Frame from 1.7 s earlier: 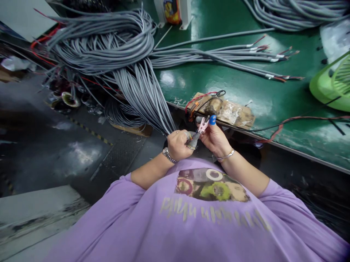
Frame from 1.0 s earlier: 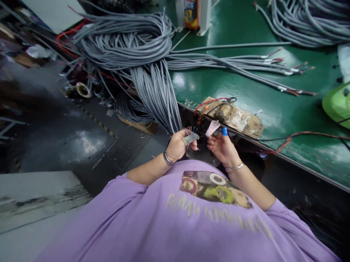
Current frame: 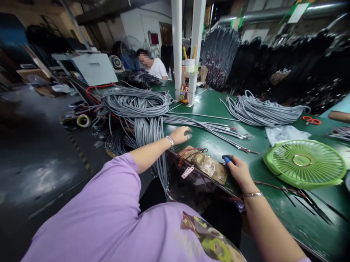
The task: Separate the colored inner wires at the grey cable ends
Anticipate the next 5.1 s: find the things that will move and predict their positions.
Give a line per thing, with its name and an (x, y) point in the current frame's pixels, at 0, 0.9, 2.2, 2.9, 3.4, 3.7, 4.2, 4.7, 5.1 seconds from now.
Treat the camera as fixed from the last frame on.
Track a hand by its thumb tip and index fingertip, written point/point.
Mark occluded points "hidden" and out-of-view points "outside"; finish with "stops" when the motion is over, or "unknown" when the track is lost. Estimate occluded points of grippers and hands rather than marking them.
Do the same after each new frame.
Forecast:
grey cable bunch with colored wire ends: (237, 134) (233, 134) (233, 183) (200, 202) (159, 208) (159, 196) (161, 171) (171, 188) (157, 179)
left hand: (190, 136)/(191, 132) (195, 137)/(194, 128) (202, 150)/(204, 149) (193, 173)/(194, 169) (169, 194)/(170, 187) (165, 198)/(170, 190) (167, 184)/(174, 178) (176, 195)/(181, 184) (165, 192)/(176, 178)
right hand: (224, 159)/(222, 158) (226, 156)/(225, 159) (227, 158)/(227, 156) (229, 157)/(230, 158) (230, 160)/(231, 161) (229, 163)/(230, 163) (216, 169)/(216, 165) (173, 188)/(172, 187) (185, 192)/(184, 191)

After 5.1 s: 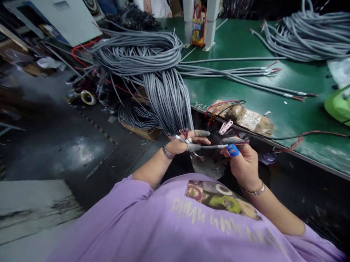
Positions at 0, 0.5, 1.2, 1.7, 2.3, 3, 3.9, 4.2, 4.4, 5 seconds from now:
grey cable bunch with colored wire ends: (186, 139) (171, 146) (203, 152) (204, 146) (196, 142) (196, 143) (205, 131) stops
left hand: (201, 150)/(209, 135) (189, 141)/(196, 140) (214, 152)/(211, 157) (216, 156)/(209, 153) (214, 148)/(204, 150) (210, 145)/(204, 149) (221, 140)/(212, 144) (222, 138)/(211, 143) (222, 140)/(212, 144) (221, 141)/(212, 145)
right hand: (228, 146)/(225, 146) (233, 168)/(226, 165) (212, 150)/(213, 150) (211, 144)/(214, 147) (210, 145)/(209, 143) (210, 143)/(211, 146) (231, 119)/(220, 126) stops

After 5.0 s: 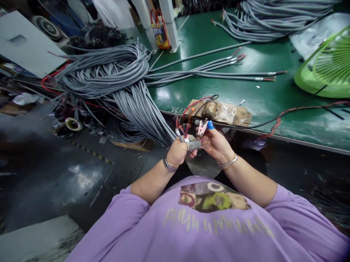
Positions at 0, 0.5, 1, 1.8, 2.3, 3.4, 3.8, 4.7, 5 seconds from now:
left hand: (203, 143)/(195, 148) (200, 147)/(194, 153) (201, 142)/(195, 150) (198, 141)/(195, 148) (201, 141)/(197, 149) (200, 139)/(195, 149) (197, 143)/(196, 150) (196, 138)/(195, 146) (196, 141)/(196, 147)

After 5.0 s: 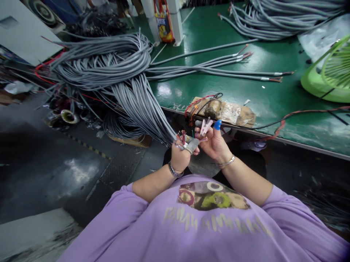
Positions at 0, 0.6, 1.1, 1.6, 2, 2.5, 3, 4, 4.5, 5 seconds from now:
grey cable bunch with colored wire ends: (185, 142) (182, 141) (185, 140) (184, 145) (191, 146) (186, 147) (178, 143) (187, 138) (188, 138) (184, 144)
left hand: (198, 140)/(197, 146) (194, 139)/(193, 146) (199, 137)/(196, 143) (195, 144)/(193, 152) (205, 155)/(199, 154) (202, 153)/(196, 157) (190, 141)/(189, 145) (202, 139)/(197, 147) (204, 141)/(197, 147) (200, 145)/(194, 153)
right hand: (219, 119)/(201, 126) (213, 117)/(201, 130) (213, 113)/(203, 123) (211, 130)/(201, 139) (197, 144)/(197, 146) (194, 145)/(198, 147) (194, 140)/(197, 142) (214, 114)/(201, 127) (211, 113)/(203, 123) (219, 114)/(200, 127)

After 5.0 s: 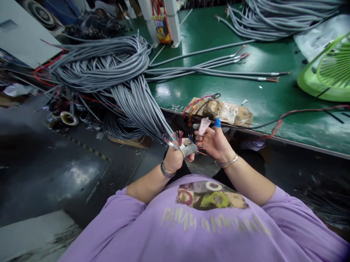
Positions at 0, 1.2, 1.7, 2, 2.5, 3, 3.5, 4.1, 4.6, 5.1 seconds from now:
left hand: (198, 145)/(192, 153) (196, 141)/(194, 150) (199, 138)/(197, 148) (199, 139)/(196, 148) (196, 143)/(195, 151) (197, 139)/(197, 147) (197, 138)/(196, 147) (193, 142)/(194, 150) (195, 136)/(196, 145) (197, 139)/(196, 148)
right hand: (217, 115)/(198, 128) (206, 119)/(201, 128) (211, 117)/(196, 131) (211, 117)/(198, 128) (219, 115)/(200, 125) (212, 117)/(201, 127) (211, 114)/(200, 123) (214, 116)/(200, 125) (211, 117)/(197, 128) (209, 116)/(197, 126)

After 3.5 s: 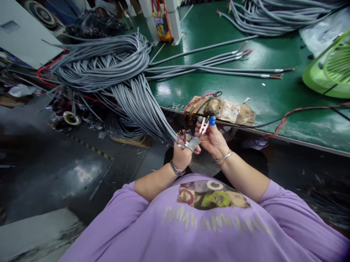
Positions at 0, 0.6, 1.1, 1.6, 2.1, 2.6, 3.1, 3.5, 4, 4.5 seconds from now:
grey cable bunch with colored wire ends: (187, 140) (183, 145) (186, 140) (186, 141) (183, 144) (187, 140) (187, 141) (185, 146) (186, 150) (185, 149)
left hand: (198, 137)/(197, 146) (194, 141)/(194, 150) (196, 135)/(197, 144) (197, 138)/(197, 147) (193, 140)/(194, 149) (198, 137)/(198, 145) (198, 137)/(198, 148) (196, 141)/(196, 149) (199, 146)/(195, 156) (197, 146)/(194, 156)

